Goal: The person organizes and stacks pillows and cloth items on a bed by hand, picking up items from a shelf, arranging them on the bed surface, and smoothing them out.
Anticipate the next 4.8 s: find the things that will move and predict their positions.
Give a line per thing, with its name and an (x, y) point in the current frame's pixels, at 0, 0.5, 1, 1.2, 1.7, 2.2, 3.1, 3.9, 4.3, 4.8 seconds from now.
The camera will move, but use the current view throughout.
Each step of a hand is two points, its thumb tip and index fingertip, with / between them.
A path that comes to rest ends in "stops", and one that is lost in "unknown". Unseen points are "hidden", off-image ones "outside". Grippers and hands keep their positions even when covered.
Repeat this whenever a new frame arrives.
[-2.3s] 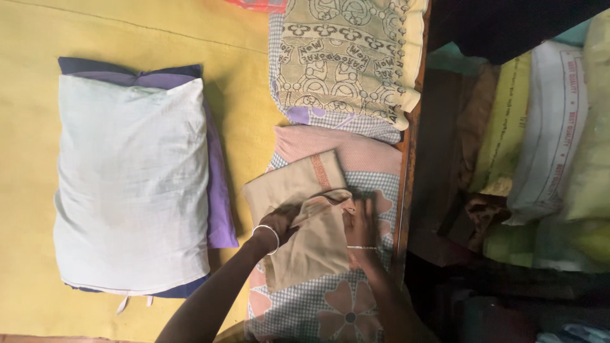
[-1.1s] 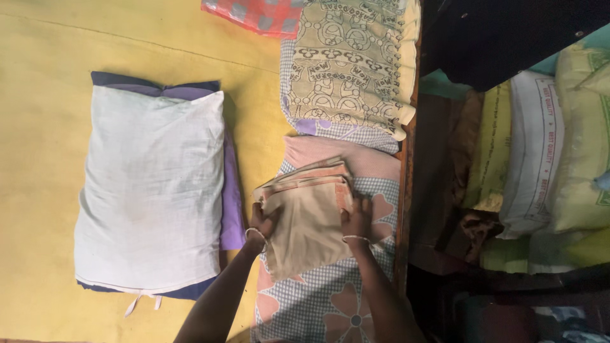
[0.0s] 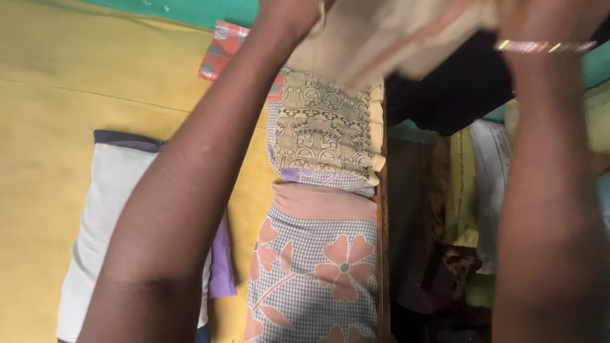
beige cloth with orange stripe: (391, 33) (338, 102) (328, 110) (329, 115) (328, 115) (327, 110) (323, 128) stops
white pillow: (107, 205) (107, 205) (107, 205) (107, 205) (107, 205) (107, 205) (107, 205) (107, 205) (103, 278) (107, 271)
right hand: (467, 38)/outside (368, 158)/(362, 141) (352, 179)/(351, 164) (349, 159)/(348, 145) (342, 125)/(345, 113) (303, 152)/(300, 146) (333, 296)/(321, 274) (281, 308)/(278, 291) (212, 299)/(222, 278) (189, 275)/(214, 264)

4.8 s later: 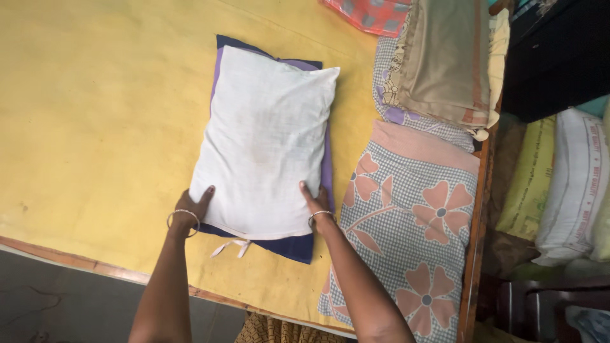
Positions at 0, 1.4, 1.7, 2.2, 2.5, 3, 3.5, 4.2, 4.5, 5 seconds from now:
white pillow: (267, 148) (401, 221) (403, 224) (409, 219) stops
purple pillow: (327, 162) (327, 162) (327, 162) (327, 162) (272, 123) (272, 123) (306, 134) (361, 218) (351, 216) (431, 216)
left hand: (213, 190)/(197, 194) (364, 247)/(352, 213) (361, 249)/(356, 217) (290, 199)/(306, 176) (297, 197)/(307, 174) (297, 191)/(306, 174) (348, 197)/(339, 158) (313, 211)/(299, 218) (307, 204)/(303, 218) (370, 190)/(357, 199)
right hand: (301, 184)/(313, 184) (440, 259)/(461, 257) (414, 219)/(438, 194) (402, 201)/(418, 167) (403, 203)/(417, 169) (401, 202)/(416, 169) (404, 197)/(417, 172) (393, 201)/(409, 187) (386, 216)/(395, 200) (501, 238)/(512, 229)

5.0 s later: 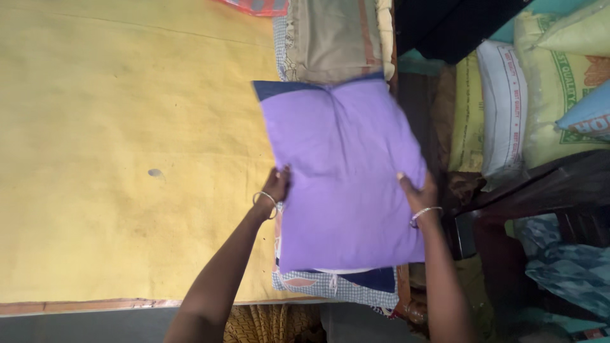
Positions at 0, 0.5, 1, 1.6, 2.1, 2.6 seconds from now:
left hand: (284, 167)/(281, 179) (318, 204)/(295, 177) (333, 170)/(306, 145) (348, 172)/(343, 140) (347, 171)/(343, 140) (262, 150)/(264, 125)
right hand: (395, 179)/(408, 169) (392, 210)/(400, 201) (387, 172)/(399, 150) (347, 154)/(358, 130) (346, 153)/(357, 130) (350, 137)/(359, 122)

